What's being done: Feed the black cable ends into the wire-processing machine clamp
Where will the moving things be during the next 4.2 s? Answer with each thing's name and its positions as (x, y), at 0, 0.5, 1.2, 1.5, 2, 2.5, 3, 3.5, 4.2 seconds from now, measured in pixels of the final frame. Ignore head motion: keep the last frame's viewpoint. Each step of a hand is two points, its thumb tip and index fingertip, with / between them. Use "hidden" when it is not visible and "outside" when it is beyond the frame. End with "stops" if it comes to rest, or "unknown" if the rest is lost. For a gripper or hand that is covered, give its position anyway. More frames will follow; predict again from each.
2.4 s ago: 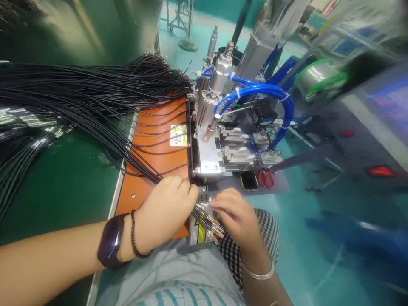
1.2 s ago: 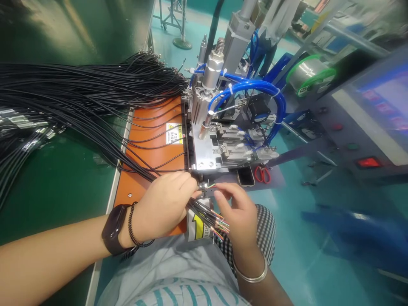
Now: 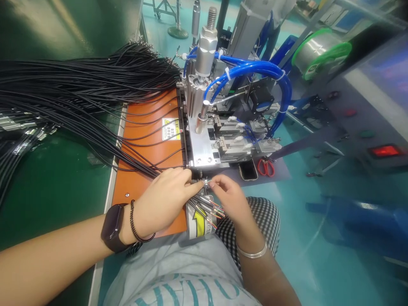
bundle of black cables: (129, 157) (130, 158) (130, 159) (129, 159) (126, 163) (121, 158) (122, 160) (122, 162) (122, 163)
left hand: (189, 190)/(205, 184) (190, 193)/(206, 184) (191, 196)/(206, 184) (191, 193)/(195, 188) (183, 198)/(187, 193) (181, 192)/(191, 184) (187, 194)/(190, 195) (191, 202)/(208, 190) (186, 193)/(189, 197)
right hand: (211, 183)/(211, 186) (211, 179)/(211, 183) (210, 180)/(206, 178) (210, 180)/(210, 184) (212, 203)/(205, 197) (211, 198)/(204, 197) (207, 199)/(201, 196) (207, 195)/(201, 196) (207, 195)/(203, 196)

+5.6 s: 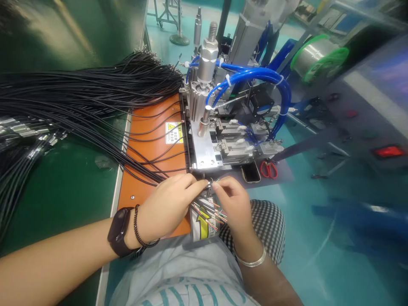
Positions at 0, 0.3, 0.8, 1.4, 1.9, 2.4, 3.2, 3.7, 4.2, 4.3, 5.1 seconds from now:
bundle of black cables: (132, 165) (136, 161) (144, 163) (146, 165) (145, 165) (138, 164) (134, 166) (132, 169) (130, 162) stops
left hand: (186, 194)/(207, 184) (190, 191)/(208, 185) (179, 190)/(204, 183) (186, 190)/(207, 183) (187, 192)/(203, 184) (194, 195)/(200, 188) (185, 197)/(187, 198) (183, 204)/(187, 199) (184, 196)/(186, 192) (186, 197)/(192, 187) (188, 194)/(193, 197)
right hand: (214, 184)/(215, 189) (214, 185)/(213, 190) (213, 187)/(213, 188) (212, 182)/(211, 184) (211, 181)/(208, 183) (213, 181)/(209, 183) (211, 180)/(211, 185) (215, 186)/(213, 183) (214, 202)/(206, 202) (215, 200)/(206, 201) (207, 200)/(203, 197)

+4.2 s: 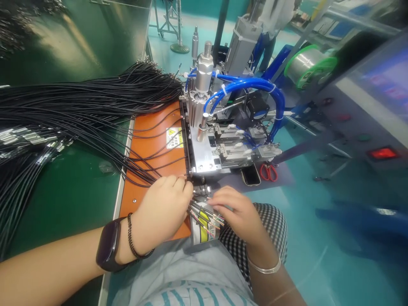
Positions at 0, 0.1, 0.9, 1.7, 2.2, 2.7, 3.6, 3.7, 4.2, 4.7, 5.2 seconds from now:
left hand: (185, 199)/(187, 195) (187, 200)/(192, 191) (189, 198)/(194, 200) (192, 199)/(194, 200) (193, 197)/(194, 201) (188, 199)/(194, 204) (194, 193)/(206, 188) (193, 192)/(206, 187) (193, 194)/(205, 188) (193, 192)/(204, 189) (189, 194)/(210, 187)
right hand: (213, 205)/(205, 205) (214, 203)/(206, 204) (207, 203)/(203, 200) (210, 195)/(205, 199) (210, 196)/(204, 197) (212, 191)/(206, 195) (214, 188)/(211, 192) (214, 188)/(211, 192) (214, 190)/(212, 193) (213, 186)/(211, 184) (212, 184)/(212, 188)

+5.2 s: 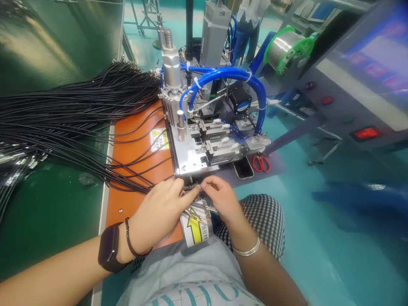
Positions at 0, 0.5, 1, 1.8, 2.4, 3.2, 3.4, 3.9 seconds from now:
left hand: (178, 198)/(199, 187) (182, 197)/(198, 188) (184, 198)/(198, 189) (184, 197)/(198, 188) (180, 200)/(200, 188) (176, 199)/(183, 195) (173, 201)/(181, 195) (177, 210)/(183, 200)
right hand: (202, 184)/(202, 188) (202, 183)/(202, 187) (204, 186)/(201, 188) (206, 186)/(201, 187) (202, 185)/(203, 191) (203, 184)/(203, 188) (201, 183)/(202, 189) (209, 222)/(197, 223)

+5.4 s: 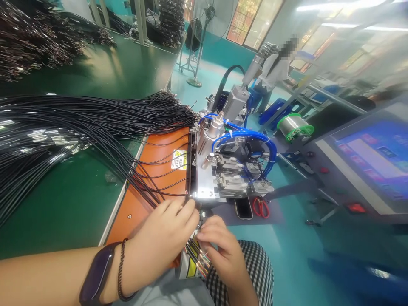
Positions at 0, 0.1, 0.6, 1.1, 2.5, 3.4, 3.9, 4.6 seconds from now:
left hand: (178, 225)/(192, 216) (173, 219)/(185, 207) (186, 231)/(205, 221) (189, 235)/(199, 235) (182, 229)/(189, 231) (187, 216)/(202, 213) (189, 218)/(202, 214) (188, 220)/(204, 215)
right hand: (202, 243)/(195, 241) (203, 240)/(196, 238) (196, 236)/(190, 231) (205, 235)/(203, 232) (207, 224)/(205, 228) (206, 216)/(207, 223) (209, 216)/(209, 219) (210, 212)/(208, 215)

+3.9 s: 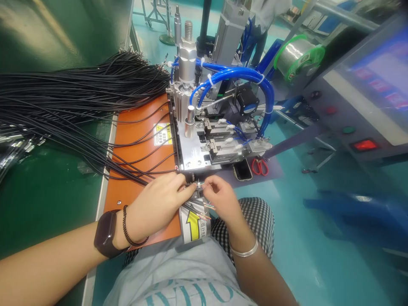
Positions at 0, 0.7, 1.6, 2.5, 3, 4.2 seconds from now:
left hand: (181, 193)/(195, 187) (181, 195)/(198, 187) (176, 198)/(180, 201) (174, 191)/(177, 192) (181, 202)/(186, 202) (174, 200)/(179, 205)
right hand: (203, 186)/(204, 189) (204, 182)/(203, 186) (202, 183)/(202, 186) (199, 196)/(192, 194) (196, 197)/(192, 194) (198, 197)/(190, 198)

